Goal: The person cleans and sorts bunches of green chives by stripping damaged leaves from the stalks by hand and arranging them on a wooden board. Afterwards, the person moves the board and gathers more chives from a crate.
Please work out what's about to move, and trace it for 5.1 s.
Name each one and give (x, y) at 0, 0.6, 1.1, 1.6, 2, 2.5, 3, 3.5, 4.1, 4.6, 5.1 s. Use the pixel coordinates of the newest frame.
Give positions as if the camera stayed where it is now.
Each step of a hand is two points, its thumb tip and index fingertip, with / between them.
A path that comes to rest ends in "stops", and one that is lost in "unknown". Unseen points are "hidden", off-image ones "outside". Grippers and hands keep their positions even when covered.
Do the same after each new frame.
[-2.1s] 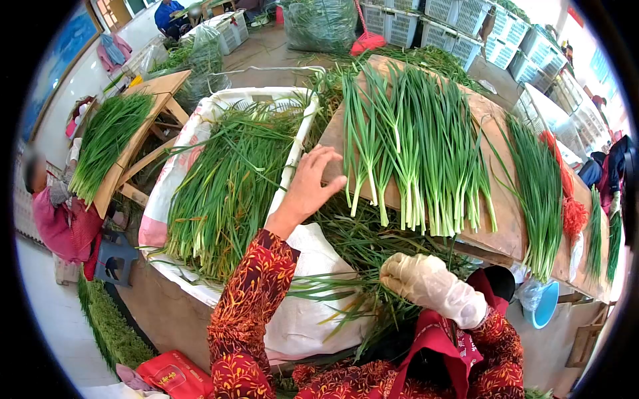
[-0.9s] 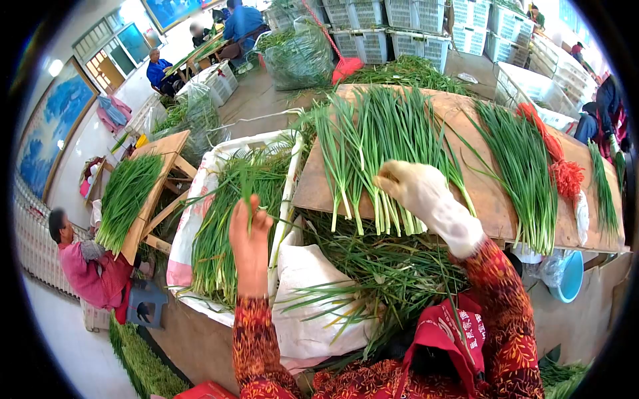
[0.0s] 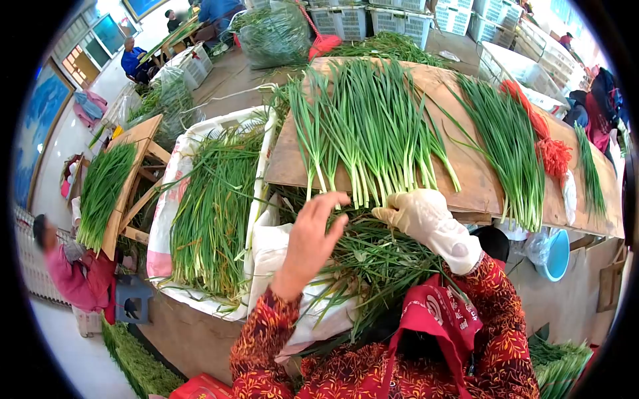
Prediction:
left hand: (342, 219)/(344, 202) (323, 176)/(334, 170) (325, 154)/(327, 130) (336, 170)/(341, 149) (327, 165)/(332, 146) (336, 160)/(346, 148) (335, 160)/(345, 149) (337, 161)/(345, 148) (343, 162)/(337, 143) (325, 182)/(313, 159) (306, 201)/(293, 177)
right hand: (377, 211)/(397, 209) (404, 172)/(406, 166) (378, 202)/(373, 185) (359, 193)/(352, 186) (349, 182)/(350, 173) (347, 186)/(346, 175) (343, 183)/(346, 175) (444, 295)/(429, 297) (411, 278)/(409, 267) (418, 265)/(421, 265) (431, 213)/(432, 199)

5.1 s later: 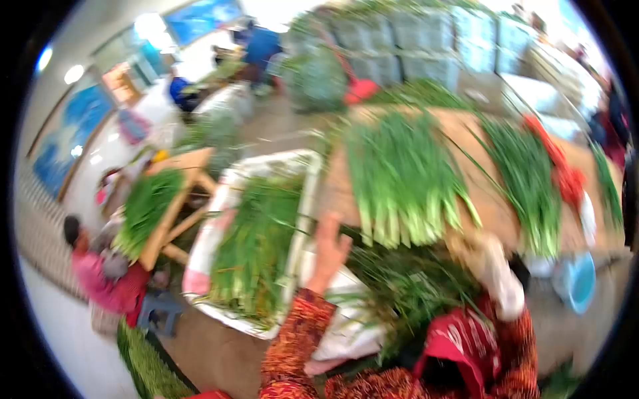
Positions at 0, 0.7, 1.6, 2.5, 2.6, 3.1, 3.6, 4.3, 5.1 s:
single chive stalk: hidden hidden (464, 274) (439, 292) (441, 298) hidden hidden hidden hidden
left hand: (346, 237)/(336, 216) (345, 236)/(338, 214) (376, 271)/(383, 256) (437, 289)/(447, 273) (437, 299)/(449, 287) (398, 303)/(398, 297) (423, 246)/(423, 229) (428, 204)/(439, 180) (426, 203)/(437, 182)
right hand: (451, 245)/(453, 234) (449, 214)/(464, 217) (473, 288)/(467, 287) (437, 321)/(443, 323) (437, 330)/(443, 332) (449, 303)/(452, 300) (451, 220)/(450, 204) (445, 216)/(444, 206) (448, 328)/(449, 320)

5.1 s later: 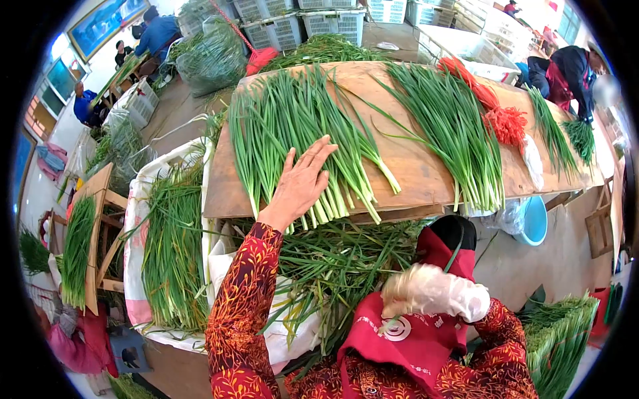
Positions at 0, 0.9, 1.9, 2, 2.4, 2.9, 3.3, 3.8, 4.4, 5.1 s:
left hand: (323, 173)/(333, 145) (332, 162)/(335, 138) (342, 164)/(348, 147) (344, 165)/(348, 148) (351, 162)/(358, 140) (346, 162)/(355, 140) (347, 163)/(355, 154) (346, 163)/(352, 158) (344, 161)/(346, 159) (346, 160)/(352, 145)
right hand: (383, 317)/(384, 303) (366, 197)/(379, 194) (352, 216)/(360, 207) (373, 197)/(380, 189) (366, 200)/(375, 195) (364, 173)/(362, 161) (377, 181)/(381, 172) (381, 241)/(376, 229) (371, 189)/(379, 183) (363, 243)/(362, 239)

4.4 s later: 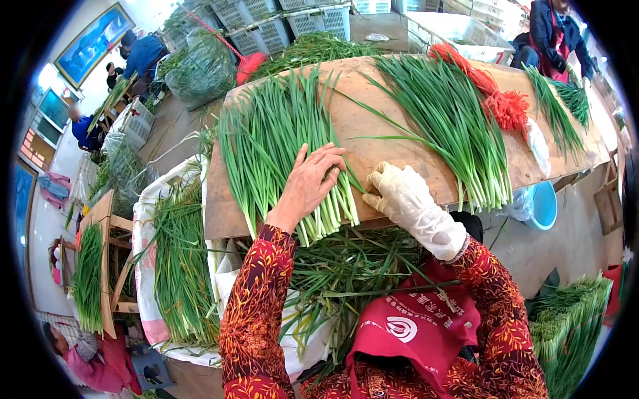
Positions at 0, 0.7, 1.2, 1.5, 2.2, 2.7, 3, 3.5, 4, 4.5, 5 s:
large bunch of green chives: (285, 153) (285, 153) (285, 153) (282, 164) (295, 186) (300, 203) (305, 215) (308, 223) (239, 187) (276, 72) (265, 73)
left hand: (337, 170)/(339, 168) (339, 169)/(344, 152) (237, 174)/(222, 149) (237, 203)/(223, 190) (294, 242)/(271, 213) (273, 247)/(293, 238) (300, 267)/(313, 257) (282, 253)/(303, 243) (265, 273)/(250, 228) (282, 155)/(264, 115) (280, 124)/(270, 100)
right hand: (368, 197)/(376, 189) (362, 259)/(362, 252) (364, 200)/(372, 190) (328, 179)/(356, 164) (331, 235)/(345, 201) (345, 234)/(341, 237) (338, 258)/(337, 264) (341, 243)/(330, 244) (280, 292)/(265, 243) (273, 152)/(270, 110) (261, 153)/(256, 100)

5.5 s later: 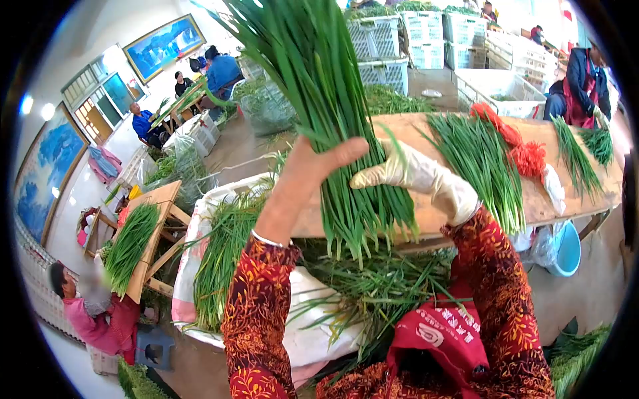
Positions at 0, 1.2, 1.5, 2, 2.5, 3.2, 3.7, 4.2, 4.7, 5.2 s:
large bunch of green chives: (332, 125) (221, 224) (210, 224) (220, 209) (191, 130) (332, 131) (321, 193) (272, 209) (269, 218) (242, 220)
left hand: (363, 146)/(353, 102) (138, 179)/(145, 171) (123, 188)/(131, 179) (137, 155)/(155, 155) (222, 117)/(221, 114) (365, 158)/(328, 106) (321, 141)/(314, 115) (236, 152)/(237, 151) (216, 167)/(215, 160) (165, 188)/(168, 190)
right hand: (352, 185)/(337, 142) (348, 248)/(343, 216) (370, 292)/(368, 284) (343, 291)/(349, 301) (276, 223)/(276, 139) (330, 194)/(315, 161) (355, 202)/(333, 219) (335, 228)/(332, 219) (344, 215)/(341, 208) (424, 198)/(411, 207)

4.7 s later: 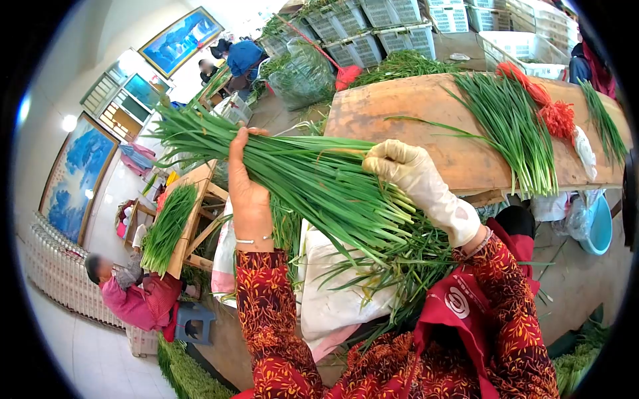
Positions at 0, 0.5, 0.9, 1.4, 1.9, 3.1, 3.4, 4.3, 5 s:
large bunch of green chives: (298, 175) (274, 182) (253, 187) (244, 193) (248, 179) (275, 165) (239, 176) (298, 145) (502, 117)
left hand: (243, 131)/(242, 125) (198, 159)/(201, 160) (178, 166)/(182, 165) (166, 174)/(168, 173) (165, 156)/(170, 157) (194, 130)/(202, 131) (156, 160)/(163, 159) (202, 87)/(205, 83) (488, 42)/(489, 45)
right hand: (369, 166)/(366, 161) (446, 146)/(434, 157) (384, 184)/(388, 183) (418, 206)/(424, 205) (357, 196)/(344, 191) (362, 183)/(356, 178) (431, 228)/(435, 219) (481, 241)/(475, 229) (584, 193)/(570, 185)

